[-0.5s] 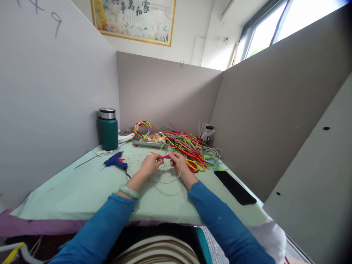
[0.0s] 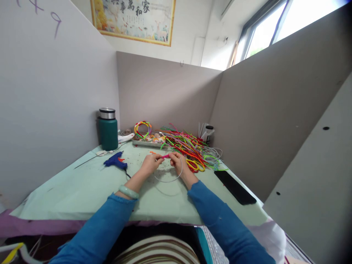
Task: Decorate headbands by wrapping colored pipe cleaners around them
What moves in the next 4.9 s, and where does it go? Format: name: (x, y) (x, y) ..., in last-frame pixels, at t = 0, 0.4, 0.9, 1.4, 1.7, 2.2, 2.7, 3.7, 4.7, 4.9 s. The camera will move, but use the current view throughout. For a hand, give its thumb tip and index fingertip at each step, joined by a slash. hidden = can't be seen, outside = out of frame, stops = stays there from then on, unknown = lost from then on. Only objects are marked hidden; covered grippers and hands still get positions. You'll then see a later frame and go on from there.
left hand: (164, 159)/(164, 161) (164, 157)/(163, 162) (162, 159)/(165, 157) (161, 159)/(165, 156) (161, 159)/(164, 157) (161, 158)/(162, 154) (160, 158)/(162, 155) (162, 159)/(162, 160) (163, 158)/(160, 160) (163, 158)/(159, 162)

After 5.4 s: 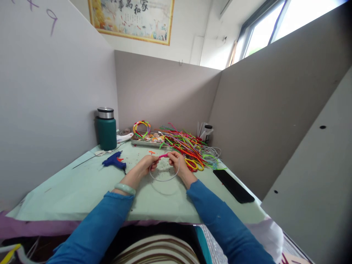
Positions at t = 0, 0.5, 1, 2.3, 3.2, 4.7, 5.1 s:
thin gray headband: (163, 181) (162, 184) (161, 186) (162, 192) stops
pink pipe cleaner: (163, 156) (163, 157) (163, 156) (168, 165) (168, 168) stops
orange pipe cleaner: hidden hidden hidden (182, 148) (171, 149) (157, 142) (170, 147)
left hand: (161, 157)/(159, 160) (160, 158)/(158, 160) (159, 157)/(156, 160) (164, 164)/(161, 169) (163, 160)/(163, 161) (153, 148)/(152, 149) (164, 156)/(161, 160)
right hand: (169, 154)/(168, 155) (168, 155)/(168, 155) (181, 154)/(179, 153) (184, 150)/(184, 154) (165, 155)/(166, 160) (192, 150)/(194, 150) (164, 153)/(165, 158)

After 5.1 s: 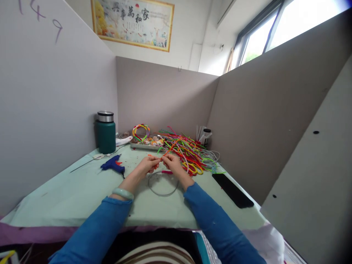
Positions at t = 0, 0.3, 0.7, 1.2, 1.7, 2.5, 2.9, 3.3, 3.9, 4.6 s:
orange pipe cleaner: (169, 150) (169, 143) (173, 147) (174, 150) (177, 150) (180, 150) (182, 149) (184, 148) (184, 150) (174, 157)
left hand: (163, 160)/(160, 164) (164, 162)/(160, 166) (164, 162)/(161, 166) (165, 164)/(163, 166) (164, 163)/(161, 166) (159, 166)/(159, 169) (157, 166)/(159, 168) (158, 167)/(159, 169) (157, 166)/(155, 162) (160, 164)/(160, 164)

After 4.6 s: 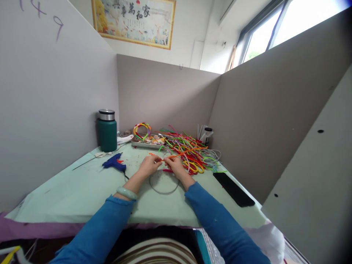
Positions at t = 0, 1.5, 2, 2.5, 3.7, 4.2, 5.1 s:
orange pipe cleaner: (175, 156) (168, 157) (165, 159) (165, 158) (161, 160) (141, 165) (142, 160)
right hand: (165, 158)/(166, 164) (171, 153)/(172, 158) (167, 156)/(167, 159) (173, 153)/(173, 157) (171, 154)/(171, 157) (167, 157)/(167, 160) (167, 157)/(169, 161)

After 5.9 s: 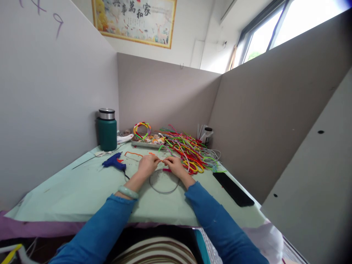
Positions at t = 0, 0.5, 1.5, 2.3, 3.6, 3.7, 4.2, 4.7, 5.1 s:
orange pipe cleaner: (142, 155) (143, 154) (145, 154) (149, 153) (162, 147) (163, 148) (168, 146) (167, 148) (166, 148)
left hand: (160, 160)/(159, 162) (158, 161)/(159, 162) (157, 161)/(158, 162) (159, 159)/(160, 160) (160, 170)/(161, 170) (159, 169)/(161, 169) (159, 166)/(162, 165) (162, 165)/(163, 165) (163, 164)/(163, 165)
right hand: (164, 161)/(164, 164) (164, 158)/(162, 155) (192, 153)/(193, 154) (164, 163)/(163, 165) (167, 161)/(168, 160) (167, 161)/(168, 159) (167, 159)/(168, 159) (165, 160)/(166, 160) (164, 160)/(166, 160)

